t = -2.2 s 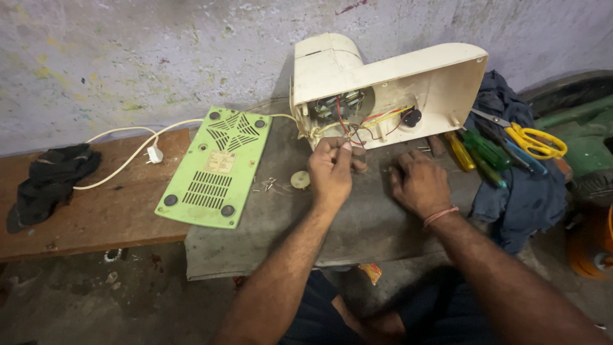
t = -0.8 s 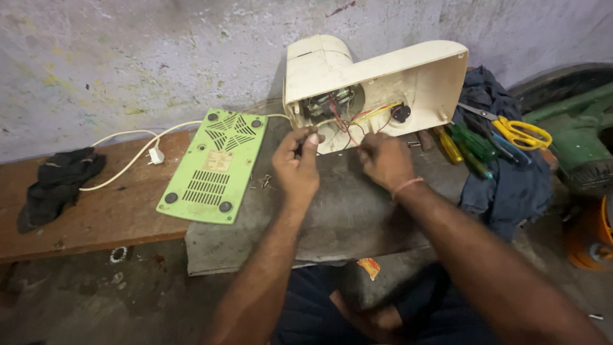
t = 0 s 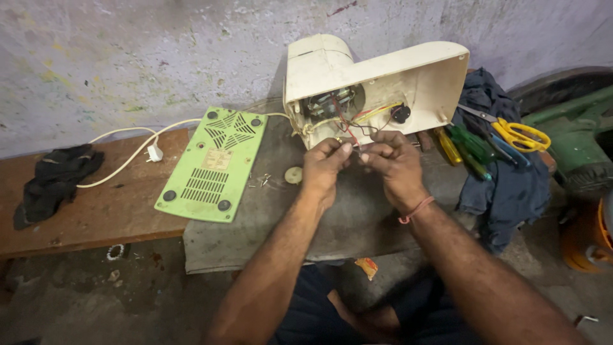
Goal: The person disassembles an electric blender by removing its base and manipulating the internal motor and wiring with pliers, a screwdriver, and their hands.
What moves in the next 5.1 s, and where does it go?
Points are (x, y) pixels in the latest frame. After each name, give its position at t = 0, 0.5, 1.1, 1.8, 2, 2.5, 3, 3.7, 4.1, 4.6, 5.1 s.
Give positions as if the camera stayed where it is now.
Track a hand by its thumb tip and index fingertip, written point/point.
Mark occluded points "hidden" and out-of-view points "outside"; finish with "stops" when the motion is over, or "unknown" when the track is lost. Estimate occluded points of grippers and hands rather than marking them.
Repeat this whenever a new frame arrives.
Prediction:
left hand: (348, 144)/(348, 145) (350, 141)/(358, 137) (343, 143)/(356, 132) (365, 145)/(366, 131) (364, 146)/(363, 135) (360, 143)/(359, 135) (357, 144)/(359, 138) (356, 130)/(355, 121) (369, 139)/(387, 120) (354, 107)/(357, 73) (337, 93)/(336, 79)
right hand: (366, 154)/(374, 137) (375, 160)/(385, 135) (363, 156)/(372, 147) (376, 148)/(379, 147) (376, 147)/(378, 144) (371, 147)/(375, 146) (368, 145)/(374, 142) (376, 166)/(383, 162) (377, 175)/(381, 167) (379, 176)/(384, 169) (379, 175)/(386, 171)

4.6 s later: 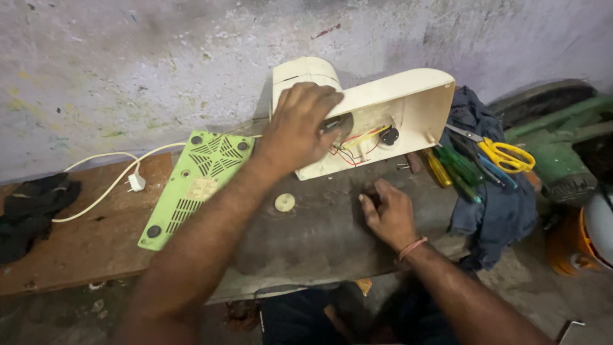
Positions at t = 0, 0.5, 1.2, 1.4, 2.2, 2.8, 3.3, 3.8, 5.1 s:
cream blender body: (356, 115) (361, 113) (366, 85) (363, 74) (355, 64) (360, 69) (364, 64) (358, 57) (376, 61)
left hand: (334, 133)/(336, 102) (319, 117)/(317, 103) (304, 68)/(309, 51) (303, 60)/(306, 40) (310, 47)/(293, 34) (303, 55)/(294, 33) (320, 54)/(294, 23) (378, 92)/(376, 89) (387, 81)/(386, 57)
right hand: (363, 197)/(369, 189) (363, 196)/(370, 191) (365, 191)/(374, 190) (391, 177)/(396, 159) (401, 174)/(397, 166) (383, 187)/(383, 172) (409, 142)/(410, 141) (408, 134)/(408, 128) (483, 152)/(496, 159)

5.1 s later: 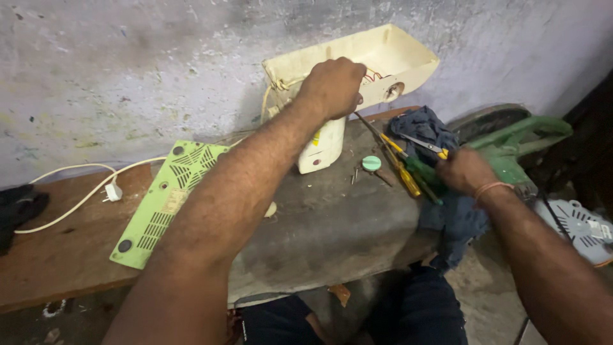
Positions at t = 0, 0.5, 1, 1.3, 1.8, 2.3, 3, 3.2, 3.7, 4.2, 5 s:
blue-handled pliers: hidden (418, 160) (441, 119) (438, 111) (428, 106) (429, 106) (428, 106) (429, 107) (427, 106) (426, 108) (435, 111)
left hand: (357, 99)/(355, 79) (375, 101)/(388, 67) (392, 87)/(390, 75) (388, 92)/(391, 75) (391, 92)/(392, 74) (389, 91)/(390, 74) (401, 84)/(394, 75) (403, 84)/(395, 76) (405, 83)/(395, 77) (406, 85)/(395, 76) (388, 91)/(391, 78)
right hand: (441, 162)/(453, 168) (429, 146)/(418, 151) (446, 148)/(452, 135) (440, 135)/(454, 124) (427, 132)/(442, 117) (426, 131)/(442, 122) (424, 135)/(442, 117) (423, 137)/(441, 119) (421, 133)/(439, 119) (423, 134)/(436, 127) (435, 146)/(448, 129)

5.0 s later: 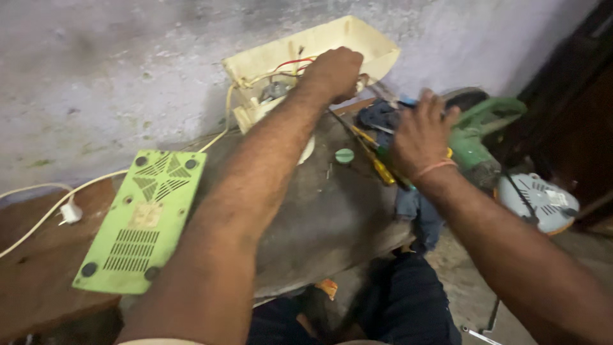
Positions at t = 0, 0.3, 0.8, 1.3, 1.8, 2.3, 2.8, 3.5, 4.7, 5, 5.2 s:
blue-handled pliers: (397, 101) (406, 125) (418, 159) (418, 159) hidden hidden hidden hidden hidden hidden hidden
mint green knob: (344, 156) (344, 156) (344, 156) (343, 147) (373, 102) (377, 101) (376, 91) (363, 79) (360, 84) stops
left hand: (352, 84)/(354, 71) (351, 82)/(352, 69) (344, 85)/(350, 75) (345, 84)/(350, 75) (343, 85)/(355, 69) (345, 86)/(353, 72) (360, 105)/(362, 57) (353, 91)/(352, 61) (346, 87)/(353, 71) stops
right hand: (401, 134)/(411, 117) (406, 154)/(414, 151) (348, 156)/(345, 152) (347, 150)/(341, 138) (379, 105)/(383, 98) (382, 103)/(389, 95) (382, 91)/(383, 73) (366, 93)/(364, 87) (372, 100)/(362, 91) (369, 94)/(360, 87) (370, 92)/(361, 87)

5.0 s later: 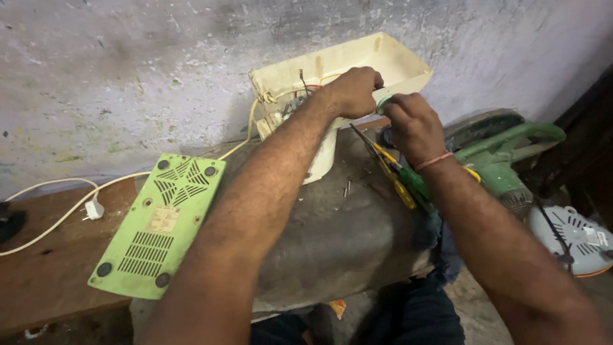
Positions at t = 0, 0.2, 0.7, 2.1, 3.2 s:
left hand: (369, 102)/(377, 87) (369, 102)/(377, 87) (382, 107)/(372, 92) (379, 101)/(370, 86) (372, 111)/(371, 91)
right hand: (393, 116)/(385, 109) (394, 115)/(386, 109) (399, 113)/(405, 77) (393, 105)/(402, 87) (388, 115)/(402, 89)

